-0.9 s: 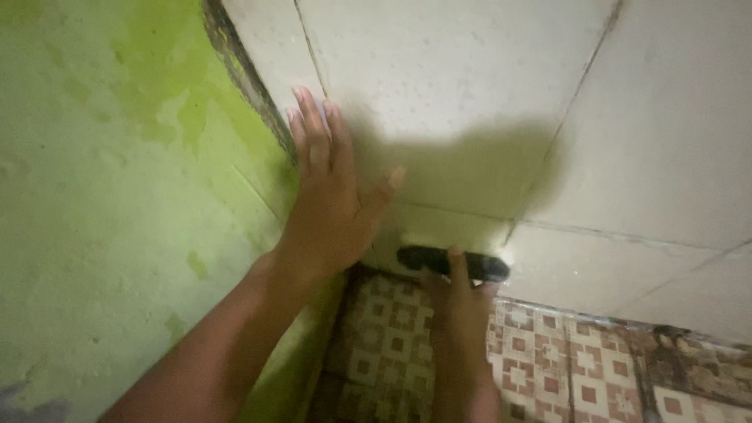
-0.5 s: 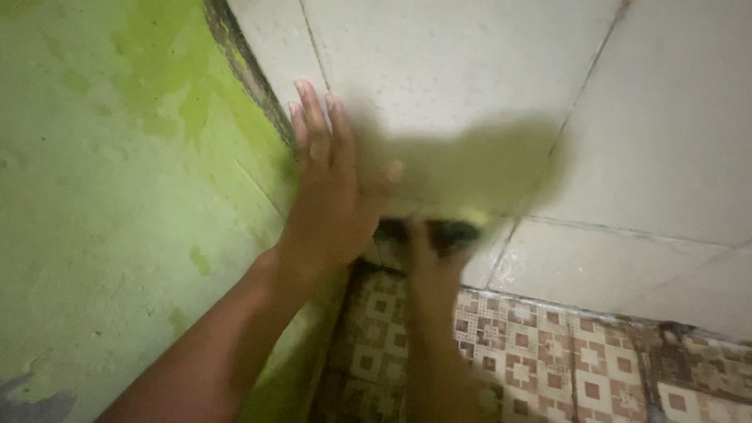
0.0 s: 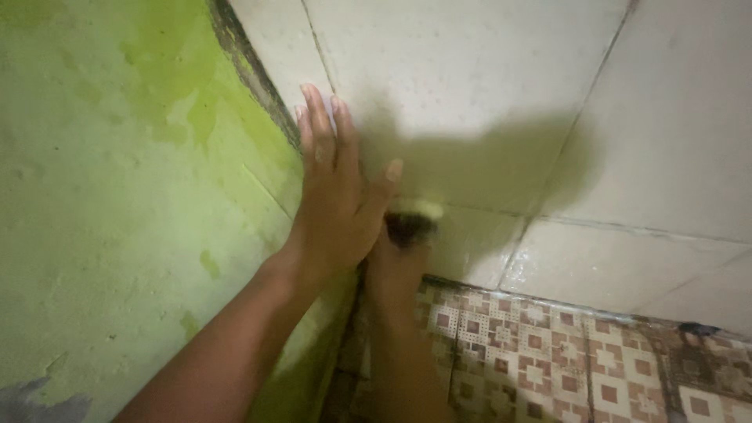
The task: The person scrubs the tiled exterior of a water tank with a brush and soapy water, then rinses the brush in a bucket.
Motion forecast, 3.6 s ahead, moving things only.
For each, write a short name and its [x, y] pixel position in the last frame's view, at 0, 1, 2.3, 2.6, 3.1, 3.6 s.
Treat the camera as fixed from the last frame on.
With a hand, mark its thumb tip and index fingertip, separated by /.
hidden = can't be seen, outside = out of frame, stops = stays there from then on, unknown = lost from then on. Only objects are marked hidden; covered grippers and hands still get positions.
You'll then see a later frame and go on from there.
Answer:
black scrub brush with pale bristles: [397, 223] [415, 192] [421, 255] [412, 178] [415, 214] [482, 259]
left hand: [394, 168]/[333, 101] [385, 166]/[333, 99] [381, 167]/[335, 101] [381, 173]/[338, 107] [380, 177]/[333, 110] [395, 244]/[391, 253]
right hand: [375, 209]/[377, 212] [396, 186]/[430, 182] [408, 245]/[442, 251] [396, 189]/[413, 183] [404, 207]/[442, 204] [472, 257]/[501, 252]

